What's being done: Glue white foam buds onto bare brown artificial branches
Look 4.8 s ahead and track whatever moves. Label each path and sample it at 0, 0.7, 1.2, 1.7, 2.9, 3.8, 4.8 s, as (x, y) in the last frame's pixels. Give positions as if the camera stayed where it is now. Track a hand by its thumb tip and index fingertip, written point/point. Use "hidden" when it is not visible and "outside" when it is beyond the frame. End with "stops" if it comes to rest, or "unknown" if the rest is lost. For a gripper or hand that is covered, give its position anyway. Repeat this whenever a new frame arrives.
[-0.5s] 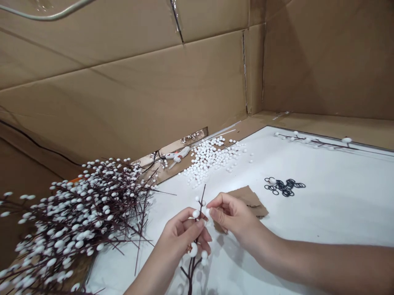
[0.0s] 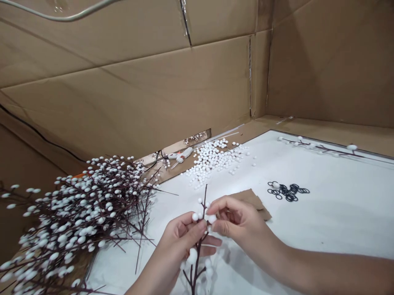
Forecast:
brown branch with white buds: (199, 244) (197, 257) (198, 259) (199, 255) (202, 265) (195, 262) (201, 265)
white foam bud: (212, 219) (216, 227) (217, 228) (215, 224) (227, 218) (213, 214) (214, 219)
left hand: (211, 221)/(211, 224) (214, 230)/(202, 226) (216, 233)/(207, 239) (216, 227)/(203, 234) (212, 223)/(212, 242) (205, 221)/(201, 236) (213, 231)/(211, 253)
right hand: (210, 222)/(209, 215) (217, 230)/(211, 223) (213, 233)/(213, 225) (212, 227)/(211, 222) (225, 214)/(219, 185) (210, 217)/(203, 210) (214, 220)/(212, 216)

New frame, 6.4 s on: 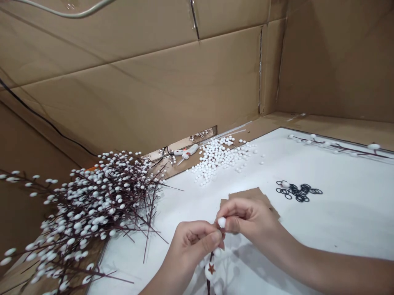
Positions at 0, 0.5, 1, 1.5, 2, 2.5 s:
left hand: (224, 234)/(223, 254) (222, 232)/(222, 253) (220, 233)/(221, 255) (221, 234)/(222, 257) (225, 237)/(223, 262) (229, 239)/(227, 266)
right hand: (219, 223)/(219, 222) (220, 223)/(220, 219) (222, 221)/(220, 218) (224, 225)/(220, 220) (224, 229)/(222, 225) (229, 231)/(222, 228)

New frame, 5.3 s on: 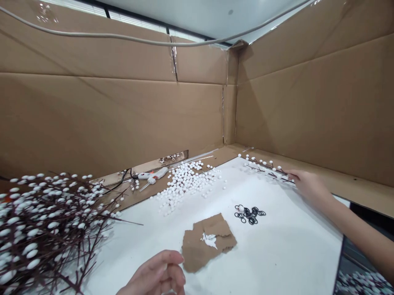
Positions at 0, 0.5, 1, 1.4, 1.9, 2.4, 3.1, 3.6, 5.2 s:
right hand: (296, 177)/(284, 173) (293, 178)/(284, 179) (291, 178)/(284, 174) (233, 178)/(226, 178) (221, 169)/(218, 168) (224, 172)/(220, 171) (225, 176)/(219, 175) (225, 177)/(219, 175) (228, 164)/(224, 168)

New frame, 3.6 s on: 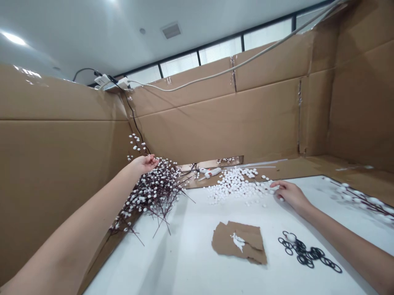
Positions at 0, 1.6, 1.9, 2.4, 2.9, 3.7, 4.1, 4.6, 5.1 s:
brown branch with sparse white buds: hidden hidden (211, 177) hidden hidden (203, 175) (199, 173) (209, 183) (241, 205)
right hand: (278, 193)/(271, 188) (281, 178)/(277, 182) (275, 182)/(274, 183) (274, 188)/(272, 186) (275, 189)/(274, 188) (280, 187)/(275, 190) (282, 184)/(280, 188) (257, 226)/(260, 232) (252, 239)/(260, 244)

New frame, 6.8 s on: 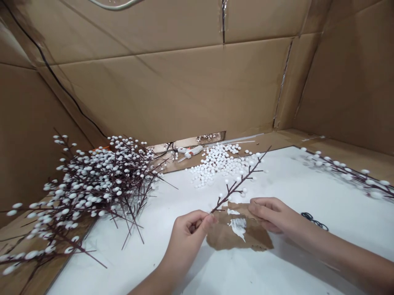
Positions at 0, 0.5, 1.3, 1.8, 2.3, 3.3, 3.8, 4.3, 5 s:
brown branch with sparse white buds: (241, 181) (242, 183) (240, 181) (233, 180) (231, 181) (242, 186) (250, 193) (240, 192) (226, 177)
small cardboard glue applicator strip: (242, 210) (241, 209) (241, 210) (244, 197) (248, 185) (270, 175) (256, 190) (317, 163) (254, 159)
left hand: (214, 215)/(216, 227) (216, 215)/(218, 230) (213, 214)/(215, 228) (210, 212)/(215, 229) (210, 212)/(213, 228) (218, 217)/(218, 234) (226, 224)/(224, 242) (216, 226)/(211, 243) (203, 213)/(203, 227)
right hand: (243, 205)/(263, 218) (244, 206)/(264, 220) (242, 207)/(262, 220) (244, 196)/(262, 209) (254, 182)/(264, 198) (267, 179)/(268, 179) (259, 189)/(272, 185) (287, 153)/(278, 155) (254, 156)/(246, 156)

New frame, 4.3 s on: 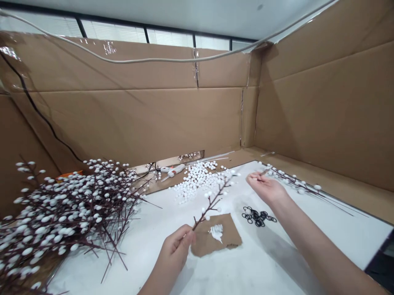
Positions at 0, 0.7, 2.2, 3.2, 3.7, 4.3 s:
brown branch with sparse white buds: (214, 199) (204, 189) (197, 192) (207, 192) stops
small cardboard glue applicator strip: (263, 173) (226, 174) (276, 128) (231, 175) (235, 173) (234, 177)
left hand: (197, 229)/(194, 246) (186, 220)/(187, 235) (183, 217)/(186, 232) (189, 224)/(194, 240) stops
right hand: (244, 167)/(239, 169) (226, 171)/(220, 171) (271, 128)/(268, 129) (228, 185)/(233, 187) (233, 182)/(238, 182) (231, 185)/(238, 185)

